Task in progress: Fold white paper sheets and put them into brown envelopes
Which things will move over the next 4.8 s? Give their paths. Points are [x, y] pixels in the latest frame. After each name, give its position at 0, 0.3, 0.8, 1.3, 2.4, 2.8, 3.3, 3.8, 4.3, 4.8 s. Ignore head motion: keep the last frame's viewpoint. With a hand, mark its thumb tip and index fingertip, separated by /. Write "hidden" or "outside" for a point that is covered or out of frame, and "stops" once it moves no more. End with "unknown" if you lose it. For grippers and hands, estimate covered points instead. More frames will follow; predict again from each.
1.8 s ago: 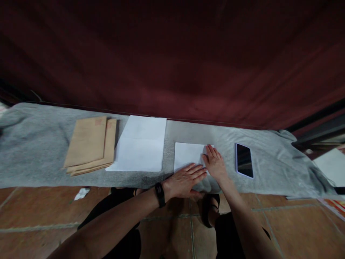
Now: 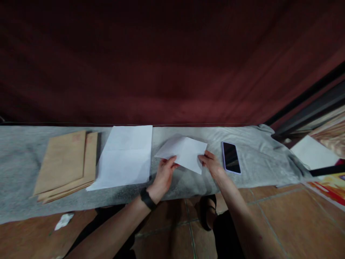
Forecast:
folded white paper sheet: [183, 153] [187, 157] [185, 159] stops
left hand: [178, 157]/[175, 156] [169, 159]/[164, 150] [166, 166]/[172, 156] [175, 172]/[183, 161] [182, 177]/[185, 165] [182, 176]/[185, 165] [180, 176]/[186, 169] [182, 178]/[187, 170] [180, 177]/[187, 171] [180, 174]/[186, 167]
right hand: [198, 157]/[197, 154] [202, 156]/[201, 155] [198, 156]/[197, 148] [184, 166]/[181, 155] [185, 160]/[184, 150] [186, 160]/[186, 150] [187, 162]/[187, 152] [187, 162]/[188, 152] [190, 160]/[189, 152] [194, 157]/[195, 149]

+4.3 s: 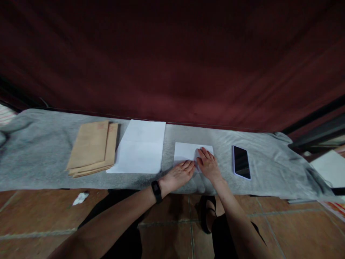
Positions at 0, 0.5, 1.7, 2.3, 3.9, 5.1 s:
left hand: [189, 173]/[195, 168] [188, 170]/[195, 165] [194, 164]/[197, 154] [194, 165]/[197, 156] [197, 172]/[199, 157] [200, 175]/[199, 157]
right hand: [199, 159]/[198, 151] [204, 157]/[204, 148] [205, 161]/[206, 152] [212, 158]/[212, 157] [209, 158]/[206, 158] unknown

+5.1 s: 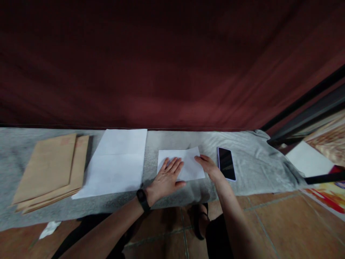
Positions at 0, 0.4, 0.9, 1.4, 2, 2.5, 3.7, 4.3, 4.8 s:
folded white paper sheet: [180, 164] [182, 164] [181, 165] [181, 166] [180, 165] [179, 165] [176, 156] [177, 164] [178, 165]
left hand: [185, 184]/[184, 165] [188, 181]/[187, 165] [186, 182]/[187, 171] [187, 180]/[188, 170] [182, 179]/[186, 175] [181, 180]/[182, 177] [158, 157]/[155, 152] [158, 169]/[164, 158] [160, 168]/[165, 161]

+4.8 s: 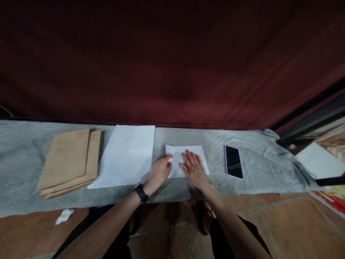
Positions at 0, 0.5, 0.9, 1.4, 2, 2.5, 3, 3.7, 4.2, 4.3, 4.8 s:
folded white paper sheet: [185, 161] [185, 161] [185, 161] [186, 161] [187, 160] [187, 159] [183, 147] [188, 156] [186, 159] [186, 159] [185, 163]
left hand: [168, 164]/[173, 156] [168, 162]/[164, 146] [167, 163]/[171, 152] [167, 166]/[172, 156] [168, 166]/[173, 159] [170, 160]/[175, 153] [166, 147]/[164, 139] [171, 160]/[163, 141] [168, 160]/[165, 140] [168, 160]/[165, 139] [169, 160]/[174, 143]
right hand: [183, 165]/[182, 154] [185, 167]/[186, 155] [180, 175]/[180, 161] [183, 171]/[182, 159] [179, 176]/[180, 160] [178, 175]/[179, 159] [196, 160]/[191, 148] [204, 156]/[206, 153] [206, 160]/[204, 155] [206, 160]/[204, 156] [186, 163]/[186, 153]

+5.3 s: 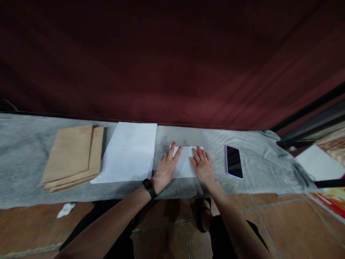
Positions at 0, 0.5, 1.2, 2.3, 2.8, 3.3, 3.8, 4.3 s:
folded white paper sheet: [186, 162] [188, 161] [185, 162] [184, 162] [184, 161] [181, 155] [187, 157] [186, 159]
left hand: [168, 162]/[180, 148] [173, 163]/[179, 155] [170, 163]/[177, 155] [168, 162]/[175, 156] [169, 157]/[166, 142] [170, 160]/[164, 153] [165, 172]/[177, 166] [179, 173]/[179, 170]
right hand: [192, 160]/[193, 150] [193, 159]/[195, 150] [195, 161]/[197, 151] [195, 165]/[197, 153] [200, 160]/[203, 151] [187, 174]/[178, 161] [195, 174]/[187, 171] [199, 172]/[196, 173]

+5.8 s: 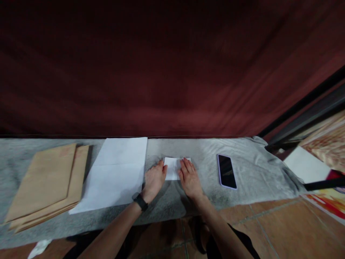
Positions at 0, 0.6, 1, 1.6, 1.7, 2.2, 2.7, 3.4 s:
left hand: [165, 166]/[163, 166] [165, 167]/[162, 165] [167, 170]/[169, 164] [180, 187]/[181, 170] [180, 187]/[180, 171] [176, 184]/[177, 171] [173, 179]/[172, 166] [173, 174]/[172, 162]
right hand: [181, 171]/[181, 161] [178, 173]/[181, 162] [179, 174]/[180, 162] [190, 171]/[191, 160] [192, 170]/[194, 160] [176, 179]/[176, 166] [184, 174]/[185, 162] [190, 171]/[190, 161]

